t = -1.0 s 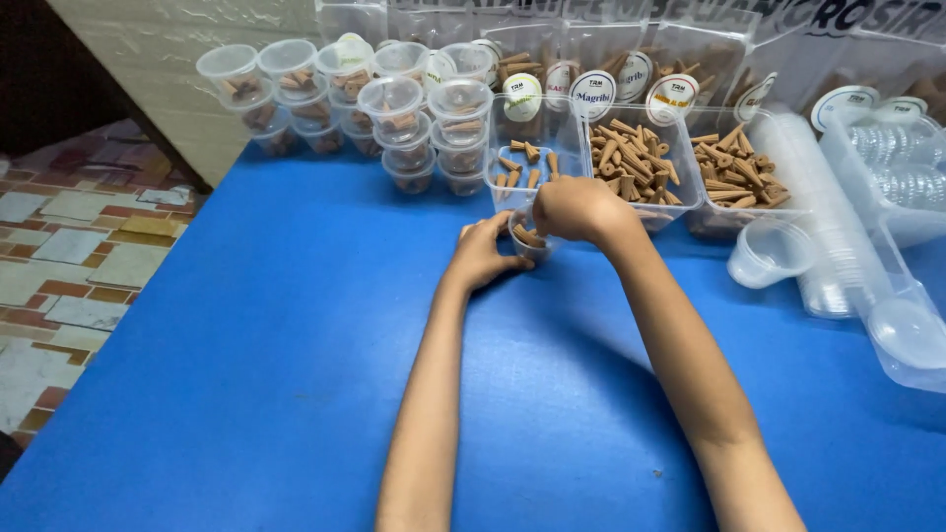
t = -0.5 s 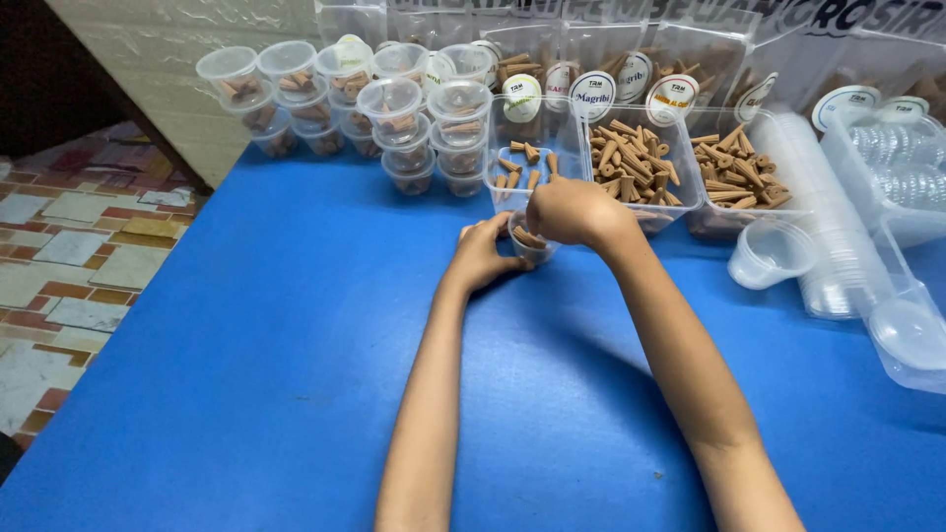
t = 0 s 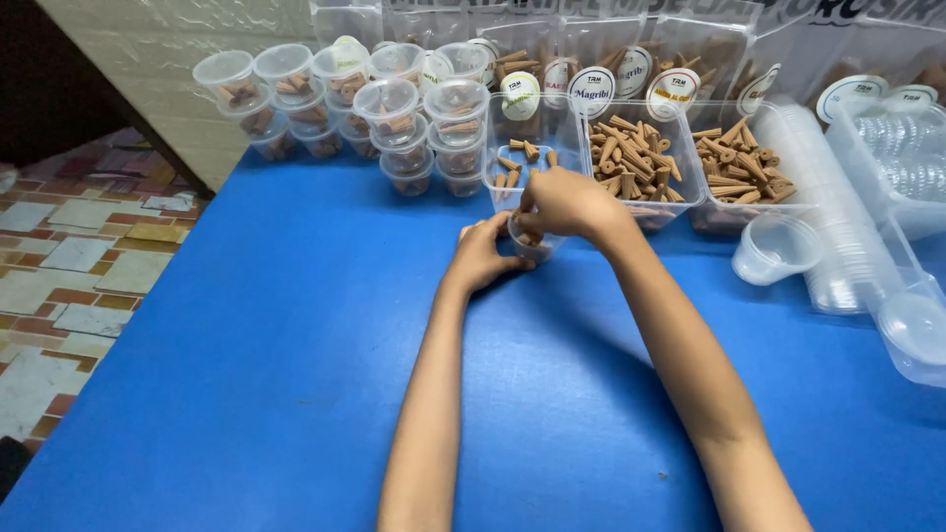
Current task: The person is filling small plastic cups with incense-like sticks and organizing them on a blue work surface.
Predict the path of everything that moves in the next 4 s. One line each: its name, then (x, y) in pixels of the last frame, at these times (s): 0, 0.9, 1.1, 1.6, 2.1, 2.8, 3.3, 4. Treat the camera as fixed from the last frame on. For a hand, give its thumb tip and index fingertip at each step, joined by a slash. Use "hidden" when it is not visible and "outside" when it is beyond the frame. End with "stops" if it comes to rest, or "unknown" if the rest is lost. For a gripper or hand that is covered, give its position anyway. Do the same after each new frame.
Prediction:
small clear plastic cup with incense cones: (532, 239) (598, 249) (647, 248) (657, 238) (660, 239) (629, 242) (639, 248) (644, 249)
round clear plastic lid: (915, 324) (915, 324) (915, 324) (920, 325) (935, 254) (871, 173) (660, 238) (666, 237)
left hand: (537, 268)/(527, 220) (593, 283)/(583, 227) (643, 281)/(625, 227) (663, 271)/(637, 215) (666, 271)/(641, 214) (637, 266)/(602, 203) (628, 226)/(614, 200) (628, 214)/(636, 208)
right hand: (519, 225)/(526, 226) (660, 158)/(652, 150) (860, 181)/(854, 169) (857, 331)/(848, 270) (877, 259)/(914, 203) (803, 148)/(835, 149) (644, 207)/(636, 199) (653, 212)/(644, 219)

